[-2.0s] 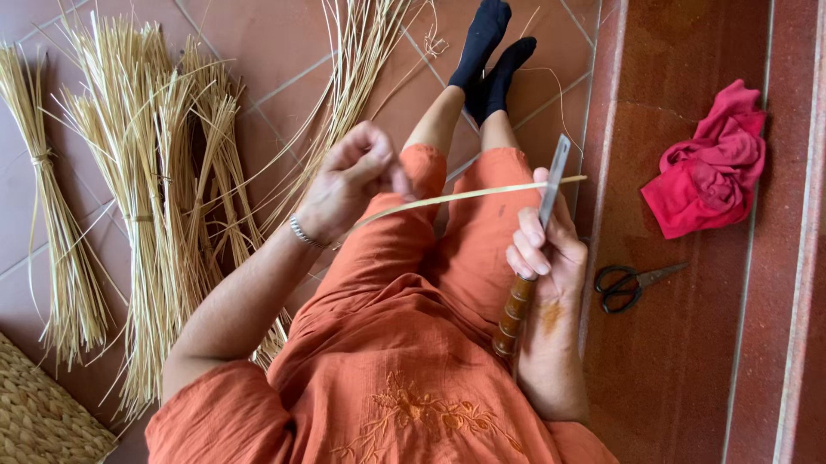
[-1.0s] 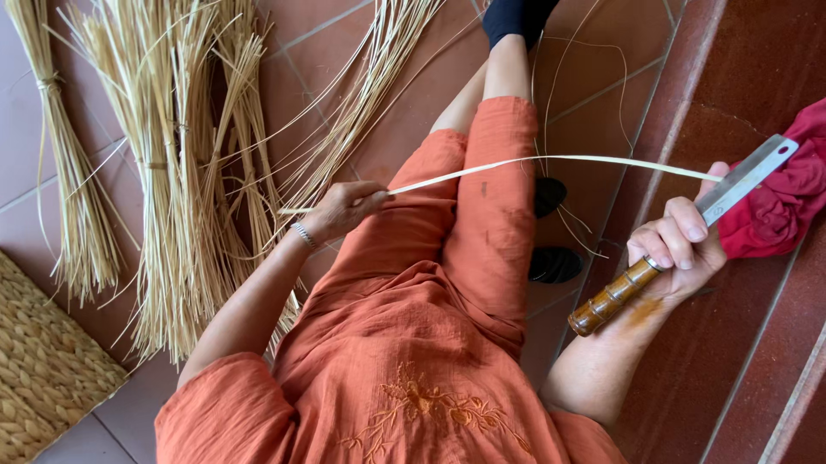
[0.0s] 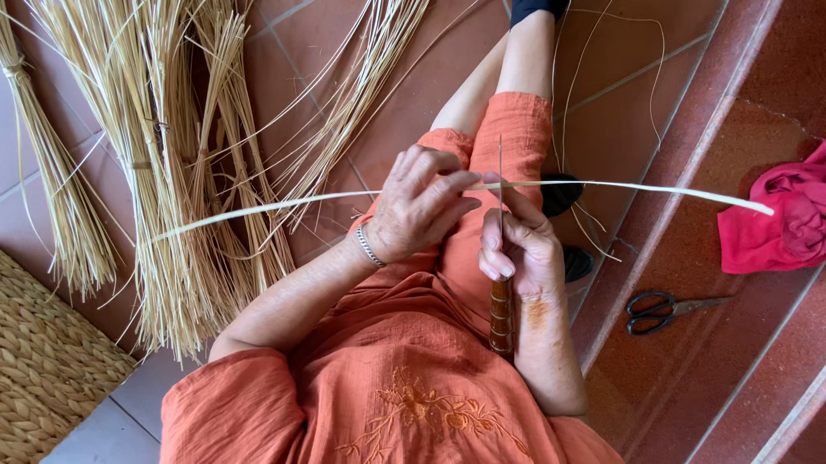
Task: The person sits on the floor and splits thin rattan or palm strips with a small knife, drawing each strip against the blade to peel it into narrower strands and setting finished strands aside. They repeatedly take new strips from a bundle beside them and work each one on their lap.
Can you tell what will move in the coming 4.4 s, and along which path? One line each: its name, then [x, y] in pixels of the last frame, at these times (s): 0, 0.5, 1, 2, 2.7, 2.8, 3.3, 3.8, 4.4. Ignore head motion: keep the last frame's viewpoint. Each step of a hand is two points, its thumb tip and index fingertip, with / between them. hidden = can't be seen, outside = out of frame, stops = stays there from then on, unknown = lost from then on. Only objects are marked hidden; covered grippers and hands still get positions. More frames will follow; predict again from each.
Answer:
knife with wooden handle: [501, 251] [519, 244] [505, 249] [517, 256] [520, 238] [521, 234] [537, 221] [621, 212] [570, 241]
long pale rattan strip: [465, 188] [492, 180] [519, 177] [543, 157] [468, 161] [448, 169] [456, 190] [435, 191] [464, 159]
left hand: [475, 202]/[474, 176] [436, 147]/[425, 143] [475, 178]/[471, 171] [480, 197]/[486, 188] [464, 153]/[462, 149] [462, 166]/[472, 159] [450, 197]/[449, 188] [407, 198]/[403, 190] [444, 172]/[450, 171]
right hand: [515, 219]/[493, 177] [533, 212]/[514, 170] [515, 220]/[494, 171] [533, 224]/[521, 184] [518, 227]/[532, 177] [515, 222]/[535, 173] [534, 199]/[562, 152] [638, 180]/[688, 139] [588, 225]/[578, 168]

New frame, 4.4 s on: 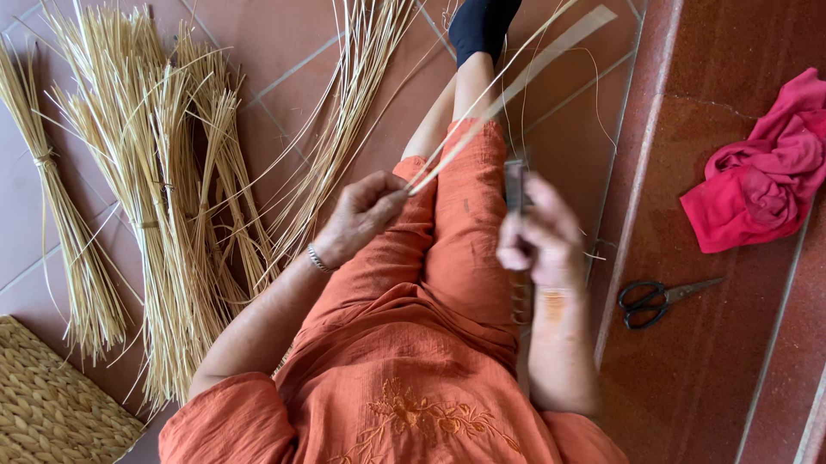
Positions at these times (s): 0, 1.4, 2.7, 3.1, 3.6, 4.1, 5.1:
knife with wooden handle: [519, 238] [517, 243] [467, 250] [478, 256] [460, 271] [484, 268] [506, 323]
long pale rattan strip: [419, 184] [501, 166] [410, 173] [438, 163] [483, 178] [475, 191] [285, 361]
left hand: [403, 197]/[410, 196] [435, 202]/[440, 195] [399, 140]/[404, 146] [429, 161]/[432, 153] [466, 190]/[471, 176] [450, 209]/[455, 193] [353, 416]/[366, 429]
right hand: [527, 220]/[515, 176] [537, 216]/[515, 167] [482, 215]/[461, 185] [498, 215]/[466, 180] [481, 217]/[442, 194] [515, 223]/[471, 184] [480, 457]/[415, 455]

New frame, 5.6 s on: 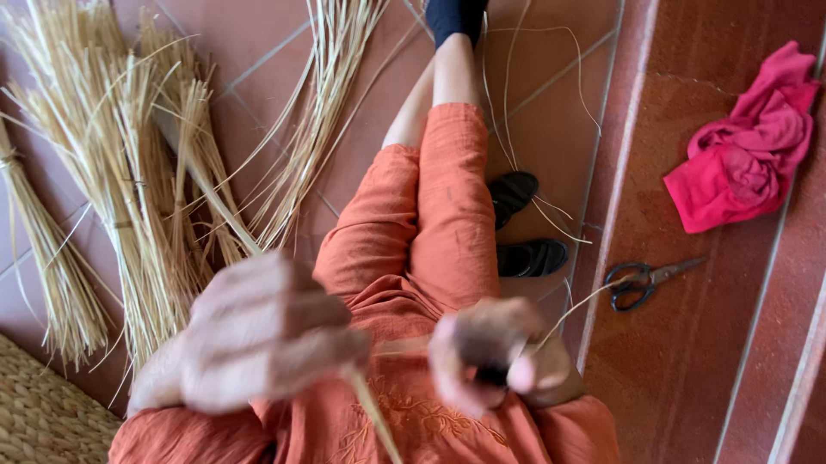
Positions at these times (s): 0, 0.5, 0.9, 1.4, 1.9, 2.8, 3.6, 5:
knife with wooden handle: [488, 361] [540, 227] [532, 203] [547, 204] [620, 249] [482, 210] [438, 202] [618, 237]
long pale rattan strip: [348, 367] [384, 224] [385, 234] [333, 293] [371, 84] [455, 133] [439, 139] [412, 223]
fine rattan sliver: [555, 329] [525, 153] [549, 180] [570, 189] [638, 130] [534, 184] stops
left hand: [339, 345]/[346, 326] [346, 214]/[347, 200] [348, 203]/[351, 191] [291, 169]/[296, 163] [300, 175]/[307, 166] [375, 228]/[387, 222] [378, 221]/[392, 219] [266, 242]/[268, 234]
right hand: [532, 376]/[457, 338] [577, 186]/[533, 145] [562, 145]/[523, 120] [580, 136]/[547, 116] [691, 221]/[679, 174] [450, 188]/[477, 143] [398, 189]/[417, 152] [606, 202]/[624, 184]

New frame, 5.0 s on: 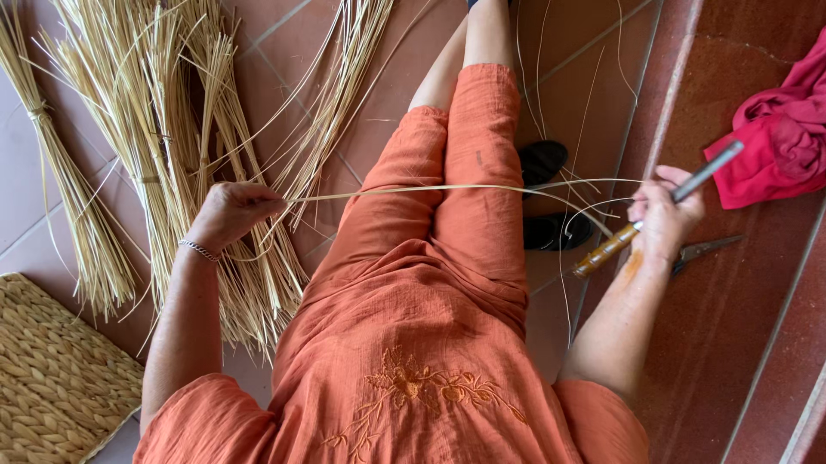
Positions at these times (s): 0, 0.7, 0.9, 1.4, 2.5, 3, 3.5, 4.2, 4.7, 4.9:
knife with wooden handle: [658, 210] [468, 190] [470, 183] [464, 185] [619, 119] [432, 203] [439, 207] [453, 199] [461, 198] [484, 186]
long pale rattan strip: [439, 188] [398, 202] [409, 200] [406, 210] [337, 153] [395, 151] [447, 143] [513, 110] [540, 80] [547, 96]
curled rattan shaving: hidden [491, 150] [487, 153] [486, 156] [450, 72] stops
left hand: [290, 202]/[291, 195] [301, 203]/[298, 199] [299, 206]/[297, 201] [300, 219]/[303, 212] [316, 171]/[315, 166] [371, 185]/[370, 182] [382, 196]/[381, 183] [405, 175]/[402, 174] [346, 141]/[350, 150] [318, 139]/[331, 151]
right hand: [648, 171]/[670, 153] [447, 193]/[460, 196] [456, 183]/[461, 187] [442, 195]/[458, 198] [601, 70]/[595, 74] [421, 180]/[410, 152] [427, 181]/[421, 162] [453, 181]/[446, 159] [466, 178]/[456, 157] [491, 162]/[484, 142]

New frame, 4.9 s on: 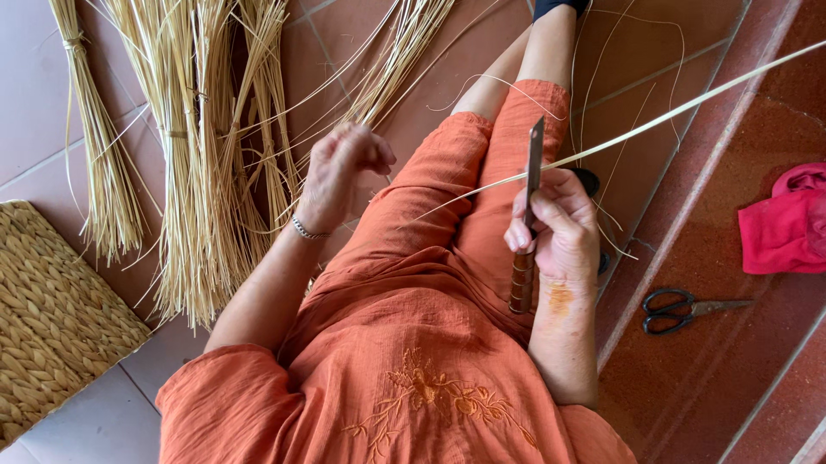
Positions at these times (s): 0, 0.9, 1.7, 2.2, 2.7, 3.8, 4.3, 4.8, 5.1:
knife with wooden handle: [528, 217] [485, 226] [606, 165] [585, 137] [758, 97] [700, 17] [623, 49] [683, 151] outside
long pale rattan strip: [613, 142] [564, 137] [532, 66] [566, 3] outside hidden [518, 81] [646, 107] [821, 253]
pair of thin rattan strands: [578, 122] [578, 122] [578, 122] [591, 66] [747, 45] [593, 16] outside [635, 101] [825, 271]
left hand: [369, 137]/[379, 151] [426, 208]/[432, 199] [416, 166]/[423, 170] [426, 152]/[432, 154] [476, 79]/[480, 91] unknown
right hand: [540, 194]/[537, 174] [488, 196]/[485, 180] [593, 135]/[610, 133] [580, 123]/[586, 120] [720, 67]/[724, 70] outside outside [665, 100]/[661, 81] outside

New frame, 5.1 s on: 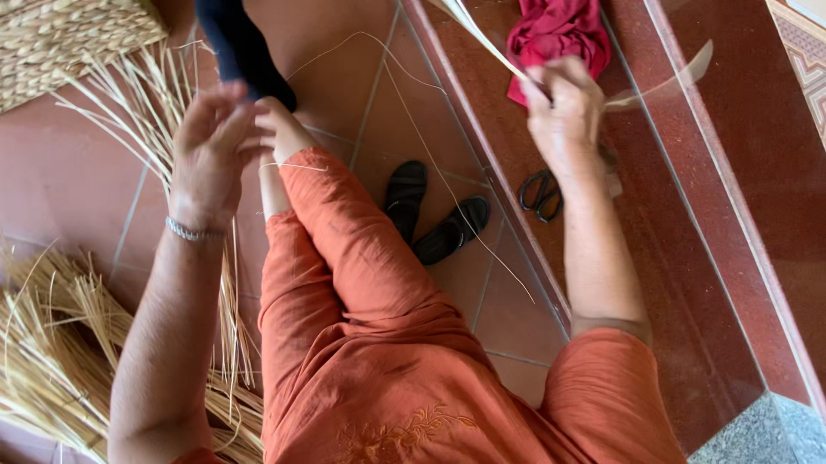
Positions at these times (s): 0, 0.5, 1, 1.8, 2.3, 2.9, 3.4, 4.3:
knife with wooden handle: [561, 110] [610, 221] [597, 225] [473, 212] [405, 155] [367, 153] [339, 201] [307, 253]
long pale rattan strip: [529, 80] [564, 174] [563, 190] [535, 113] stops
pair of thin rattan strands: [542, 88] [550, 172] [557, 202] [518, 169] stops
left hand: [244, 107]/[241, 87] [261, 187]/[267, 182] [271, 196]/[277, 192] [253, 212]/[256, 206] [181, 244]/[181, 242] [180, 263]/[182, 269] [209, 256]/[197, 268] [111, 383]/[110, 376]
right hand: [525, 77]/[526, 77] [606, 200]/[607, 200] [574, 220]/[592, 203] [443, 186]/[446, 180] [379, 163]/[394, 152] [350, 133]/[343, 126] [327, 174]/[315, 173] [278, 232]/[260, 218]

